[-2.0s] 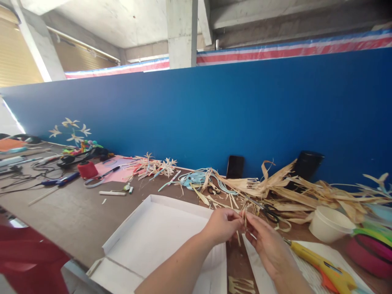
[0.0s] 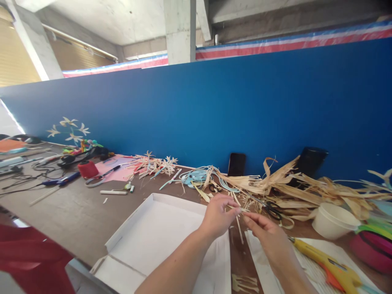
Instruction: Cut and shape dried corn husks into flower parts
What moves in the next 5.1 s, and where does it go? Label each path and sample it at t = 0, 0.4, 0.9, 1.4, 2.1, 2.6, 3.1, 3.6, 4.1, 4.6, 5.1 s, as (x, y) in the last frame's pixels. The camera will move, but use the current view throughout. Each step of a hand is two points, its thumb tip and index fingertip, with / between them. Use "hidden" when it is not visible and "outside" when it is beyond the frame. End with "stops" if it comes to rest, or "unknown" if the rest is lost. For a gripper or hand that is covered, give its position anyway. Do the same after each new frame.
narrow corn husk strip: (243, 211) (238, 210) (240, 211) (238, 209) (241, 212) (241, 211) (243, 213) (246, 216) (246, 216) (247, 219) (259, 232)
left hand: (240, 208)/(240, 207) (230, 201)/(230, 204) (232, 203)/(231, 207) (231, 200)/(227, 210) (239, 213)/(233, 218) (236, 202)/(234, 207) (244, 217)/(244, 223) (245, 219)/(243, 223) (242, 218)/(241, 220) (245, 221)/(243, 223) (254, 233)/(254, 236)
right hand: (245, 216)/(242, 213) (243, 218)/(242, 209) (247, 216)/(246, 214) (249, 220)/(245, 213) (242, 219)/(238, 218) (249, 215)/(248, 214) (250, 215)/(247, 212) (249, 216)/(245, 216) (250, 217)/(246, 215) (249, 218)/(247, 217) (264, 233)/(260, 232)

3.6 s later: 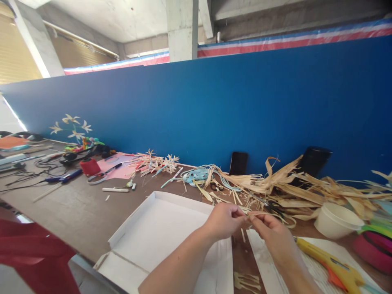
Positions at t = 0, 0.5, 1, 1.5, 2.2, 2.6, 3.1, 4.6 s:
narrow corn husk strip: (249, 215) (249, 215) (250, 217) (262, 230) (255, 233) (255, 234) (253, 231) (243, 226)
left hand: (248, 218)/(246, 221) (244, 217)/(243, 219) (248, 220)/(245, 222) (257, 232)/(256, 235) (246, 236)/(247, 238) (248, 237)/(250, 232) (245, 234)/(247, 230) (228, 224)/(229, 225)
right hand: (251, 215)/(248, 215) (253, 216)/(248, 214) (251, 217)/(249, 216) (267, 232)/(263, 231) (266, 234)/(263, 238) (264, 233)/(262, 235) (264, 226)/(260, 228) (272, 239)/(262, 227)

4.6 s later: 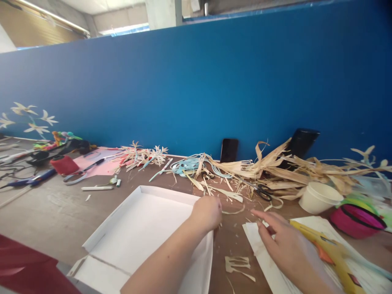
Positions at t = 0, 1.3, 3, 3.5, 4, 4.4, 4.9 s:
yellow hot glue gun: (328, 247) (328, 247) hidden hidden hidden (263, 215) (259, 217)
left hand: (219, 212)/(220, 213) (228, 223)/(230, 223) (223, 226)/(228, 226) (224, 230)/(227, 228) (226, 231)/(227, 228) stops
right hand: (261, 222)/(252, 212) (253, 223)/(239, 215) unknown

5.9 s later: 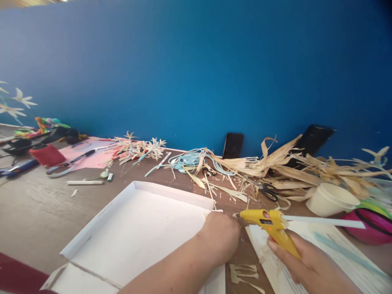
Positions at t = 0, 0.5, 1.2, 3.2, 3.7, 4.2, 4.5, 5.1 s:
narrow corn husk strip: (236, 215) (236, 215) (238, 215) (243, 214) stops
yellow hot glue gun: (269, 222) (270, 221) (273, 221) (308, 226) hidden hidden hidden hidden
left hand: (232, 238)/(233, 229) (232, 238)/(234, 228) (233, 239)/(235, 228) (231, 239)/(233, 229) (229, 236)/(233, 230) (232, 238)/(233, 231) (233, 244)/(233, 234) (233, 238)/(234, 237)
right hand: (270, 239)/(266, 234) (270, 239)/(269, 236) (274, 238)/(273, 240) (304, 240)/(299, 248) unknown

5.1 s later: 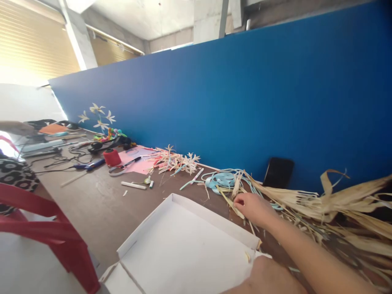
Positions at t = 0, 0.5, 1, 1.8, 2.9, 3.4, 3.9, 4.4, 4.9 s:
narrow corn husk strip: (302, 271) (299, 271) (294, 270) (302, 271) (304, 274) (312, 274) (303, 277) (303, 279) (306, 280)
left hand: outside outside outside outside outside (312, 269)/(319, 254) (299, 263)/(292, 260) (286, 246)/(278, 247) (296, 266)/(294, 269)
right hand: (237, 204)/(237, 207) (248, 210)/(245, 213) (247, 222)/(244, 227) (283, 237)/(285, 241) (323, 276)/(320, 280) (323, 284)/(323, 285) (328, 284)/(313, 271) (326, 280)/(313, 267) (329, 282)/(315, 269)

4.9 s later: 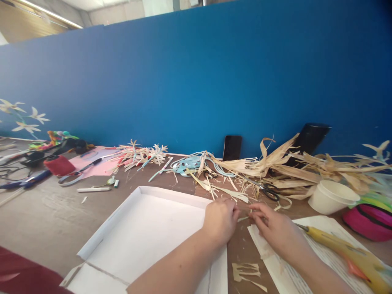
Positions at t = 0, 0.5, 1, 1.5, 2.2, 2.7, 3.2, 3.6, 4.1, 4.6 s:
left hand: (236, 212)/(236, 214) (239, 215)/(236, 217) (238, 215)/(236, 217) (237, 215)/(235, 217) (236, 216)/(233, 219) (235, 223)/(236, 222) (237, 230)/(238, 225) (240, 238)/(239, 236) (239, 239)/(237, 238) (239, 240)/(237, 240)
right hand: (255, 214)/(250, 209) (255, 214)/(250, 210) (254, 214)/(251, 211) (253, 214)/(250, 211) (253, 214)/(250, 211) (254, 217)/(246, 214) (254, 219)/(244, 217) (255, 219)/(245, 216) (256, 214)/(248, 209) (262, 207)/(257, 200)

